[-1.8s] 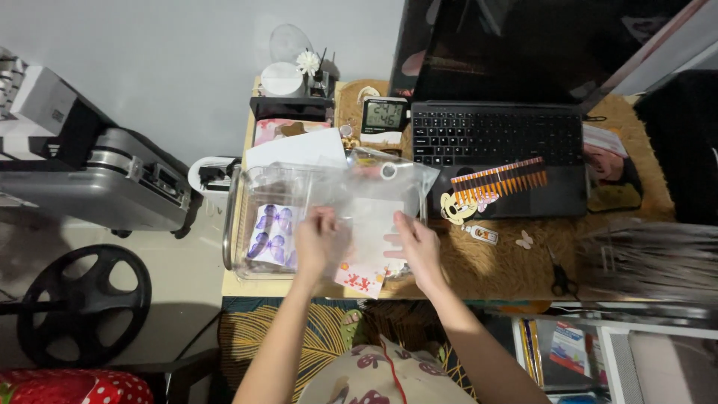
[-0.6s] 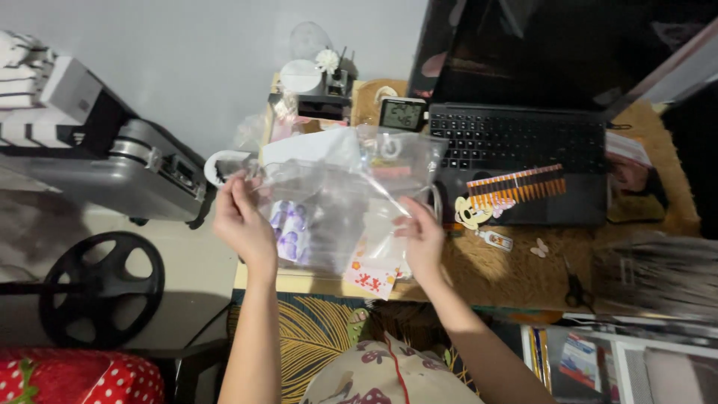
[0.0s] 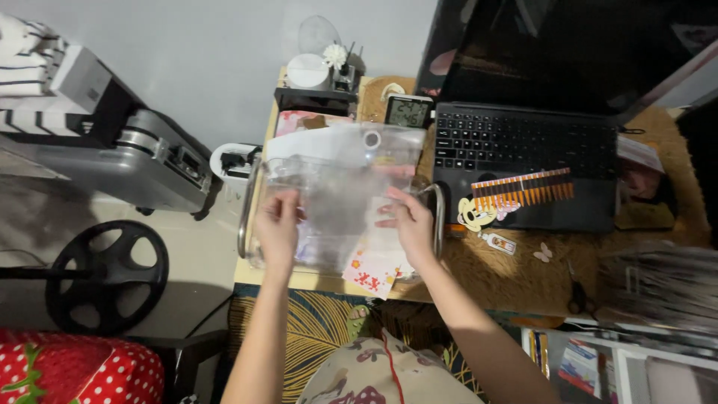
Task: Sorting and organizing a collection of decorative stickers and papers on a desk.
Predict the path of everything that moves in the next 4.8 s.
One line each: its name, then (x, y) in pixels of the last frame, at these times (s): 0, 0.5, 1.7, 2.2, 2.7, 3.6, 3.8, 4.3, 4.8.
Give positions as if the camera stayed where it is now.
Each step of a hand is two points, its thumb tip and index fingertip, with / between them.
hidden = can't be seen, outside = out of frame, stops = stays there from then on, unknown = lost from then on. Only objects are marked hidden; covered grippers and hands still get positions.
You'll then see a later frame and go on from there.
large clear plastic bag with hang hole: (342, 196) (406, 204) (314, 215) (317, 192) (319, 207) (339, 206) stops
small clear plastic sleeve: hidden hidden hidden hidden hidden (543, 245) (583, 280) (606, 330) (588, 306)
left hand: (293, 193)/(300, 194) (333, 220)/(311, 210) (246, 212)/(253, 208) (257, 207)/(265, 204) (304, 205)/(303, 202) (549, 309)/(554, 296) (573, 300)/(578, 285) (612, 305)/(598, 275) (600, 297)/(602, 281)
right hand: (393, 205)/(386, 190) (456, 223)/(456, 205) (355, 229)/(348, 206) (353, 204)/(362, 163) (390, 211)/(377, 209) (550, 269)/(540, 250) (593, 279)/(602, 256) (609, 291)/(591, 284) (587, 288)/(570, 283)

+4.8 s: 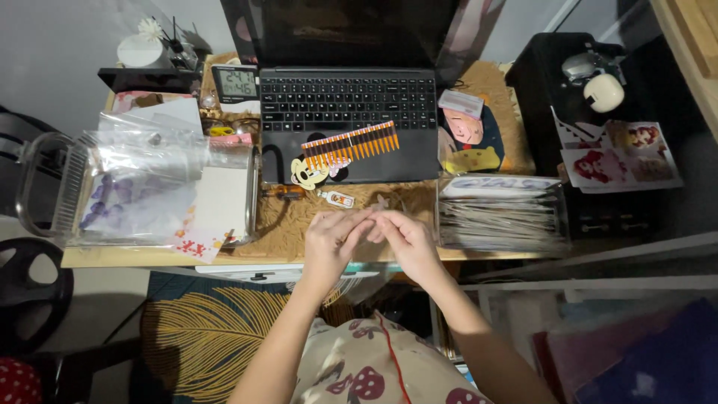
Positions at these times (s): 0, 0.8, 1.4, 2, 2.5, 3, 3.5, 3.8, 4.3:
small clear plastic sleeve: (372, 238) (357, 242) (359, 226) (381, 240) (378, 217) (415, 171) (350, 226) (349, 248) (371, 213)
small white bottle-shaped sticker: (337, 199) (337, 199) (337, 199) (337, 199) (337, 199) (347, 203) (316, 218) (352, 236) hidden
left hand: (369, 225)/(368, 210) (330, 189)/(338, 194) (357, 177)/(356, 177) (370, 212)/(363, 205) (374, 223)/(374, 216) (335, 208)/(343, 196) (320, 221)/(313, 217) (347, 237)/(342, 224) (356, 221)/(362, 216)
right hand: (380, 223)/(370, 222) (374, 223)/(365, 219) (376, 217)/(378, 194) (385, 228)/(381, 196) (383, 228)/(386, 188) (460, 188)/(448, 179) (368, 227)/(364, 219) (350, 235)/(348, 215) (384, 225)/(374, 198)

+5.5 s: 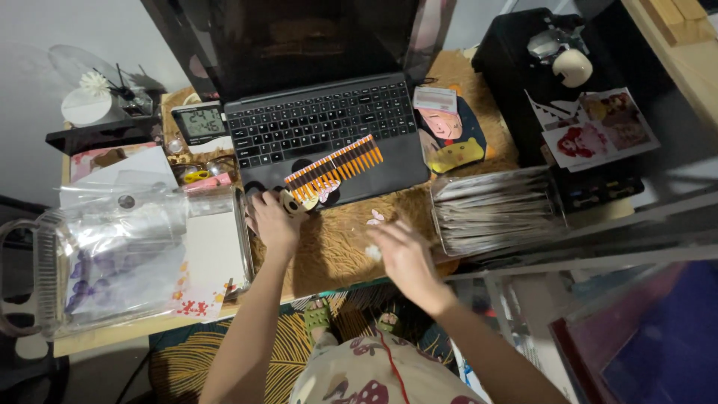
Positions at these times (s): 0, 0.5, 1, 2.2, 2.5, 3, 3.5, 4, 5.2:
small clear plastic sleeve: (368, 240) (402, 205) (386, 230) (337, 233) (342, 236) (340, 236) (327, 234) (398, 225) (379, 215)
Minnie Mouse cutout: (306, 196) (303, 189) (310, 186) (291, 284) (292, 266) (324, 243) (323, 228) (401, 232) (381, 219)
small white bottle-shaped sticker: (374, 251) (395, 220) (377, 236) (363, 242) (359, 243) hidden hidden hidden hidden
left hand: (305, 214)/(273, 195) (307, 216)/(271, 199) (309, 208)/(275, 194) (258, 286)/(255, 280) (271, 278)/(269, 262) (305, 270)/(299, 259) (320, 263)/(304, 251) (366, 231)/(364, 222) (377, 228)/(371, 210)
right hand: (387, 235)/(375, 227) (408, 216)/(408, 197) (383, 241)/(393, 213) (338, 274)/(317, 238) (344, 272)/(307, 243) (339, 282)/(302, 243) (339, 285)/(311, 240) (406, 265)/(414, 208) (385, 253)/(389, 192)

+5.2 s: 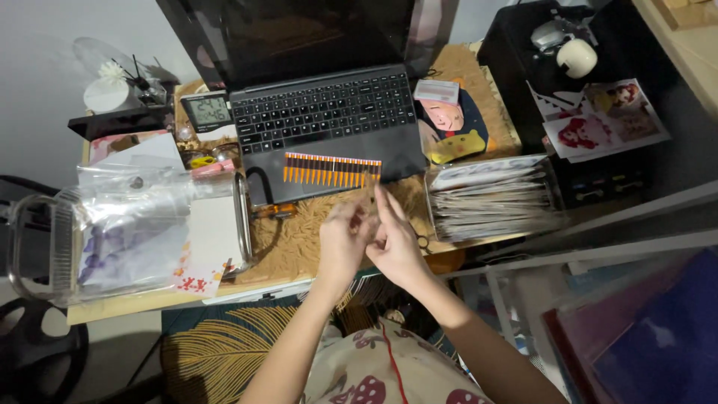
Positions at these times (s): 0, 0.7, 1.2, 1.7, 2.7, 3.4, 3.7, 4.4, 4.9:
small clear plastic sleeve: (370, 208) (365, 219) (375, 234) (501, 177) hidden hidden hidden hidden hidden
Minnie Mouse cutout: (370, 211) (363, 235) (370, 238) (500, 181) hidden hidden hidden hidden hidden
orange and brown fence-shaped cutout: (332, 171) (332, 171) (332, 171) (332, 171) (332, 171) (323, 179) (366, 141) (505, 170) (489, 177)
left hand: (368, 220)/(363, 202) (337, 202)/(317, 174) (361, 222)/(355, 190) (458, 184)/(466, 175) (431, 212)/(438, 192) (328, 204)/(325, 196) (364, 163)/(362, 152) (469, 172)/(481, 163) (459, 206)/(467, 192)
right hand: (377, 246)/(380, 185) (391, 203)/(419, 159) (406, 228)/(407, 223) (536, 180)/(544, 176) (417, 179)/(410, 166) (361, 188)/(364, 181) (396, 182)/(403, 167) (486, 221)/(482, 213) (514, 197)/(504, 197)

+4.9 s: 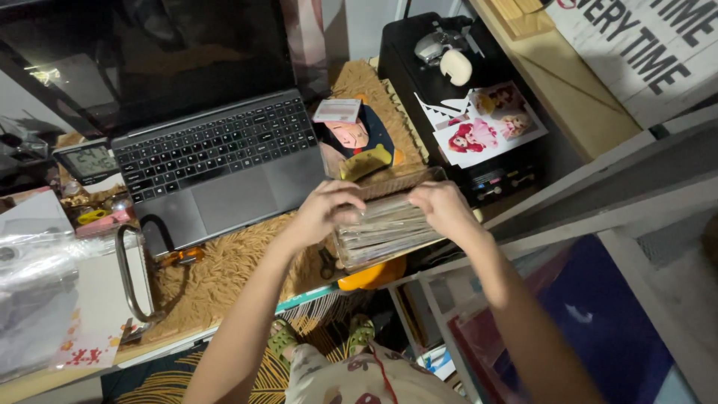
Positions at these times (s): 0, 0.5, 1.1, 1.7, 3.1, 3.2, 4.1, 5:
clear sleeve with white card and butterflies: hidden hidden hidden (373, 191) (259, 254) (259, 254) (257, 256) (242, 245)
left hand: (360, 221)/(365, 206) (371, 199)/(386, 187) (366, 206)/(364, 190) (350, 213)/(363, 183) (241, 309)/(240, 304) (239, 313)/(239, 311) (228, 306)/(225, 291) (259, 289)/(258, 270)
right hand: (414, 202)/(407, 204) (395, 209)/(382, 205) (376, 200)/(376, 196) (382, 190)/(381, 186) (289, 297)/(290, 296) (290, 294)/(292, 293) (294, 283)/(296, 282) (354, 198)/(353, 193)

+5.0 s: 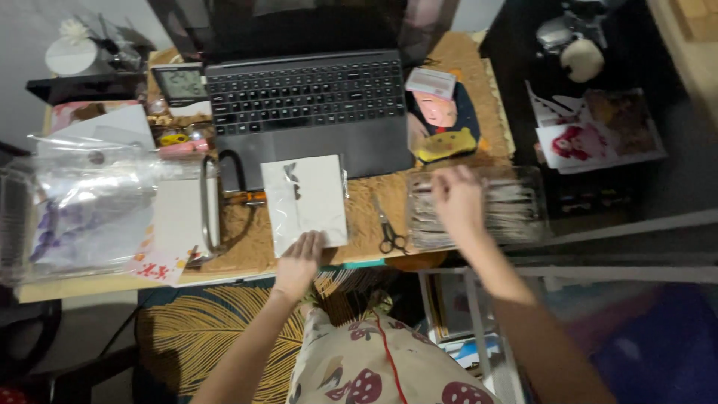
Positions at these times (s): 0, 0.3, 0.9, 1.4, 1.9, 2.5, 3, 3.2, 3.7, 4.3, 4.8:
clear sleeve with white card and butterflies: (305, 203) (305, 152) (475, 189) hidden hidden hidden hidden hidden hidden hidden hidden
white card with floral paper: (179, 226) (179, 226) (179, 226) (179, 226) (179, 226) (177, 229) (176, 222) (157, 192) (272, 192) (289, 205) (323, 225)
white-backed paper cutouts: hidden hidden hidden hidden hidden hidden hidden hidden (201, 224) (192, 226) (292, 213)
left hand: (313, 250)/(316, 232) (290, 208)/(289, 198) (430, 183)/(435, 172) (427, 194)/(440, 179) (247, 216)/(242, 206) (170, 272)/(154, 256) (149, 268)/(123, 252) (131, 263)/(126, 255) (195, 243)/(173, 235) (187, 239)/(173, 240) (273, 228)/(263, 222)
right hand: (435, 185)/(434, 179) (458, 181)/(468, 188) (470, 215)/(479, 194) (478, 200)/(488, 180) (316, 223)/(312, 216) (189, 270)/(189, 271) (178, 231)/(179, 238) (164, 218)/(175, 218) (285, 210)/(299, 206) (315, 213)/(318, 201) (340, 231)/(342, 218)

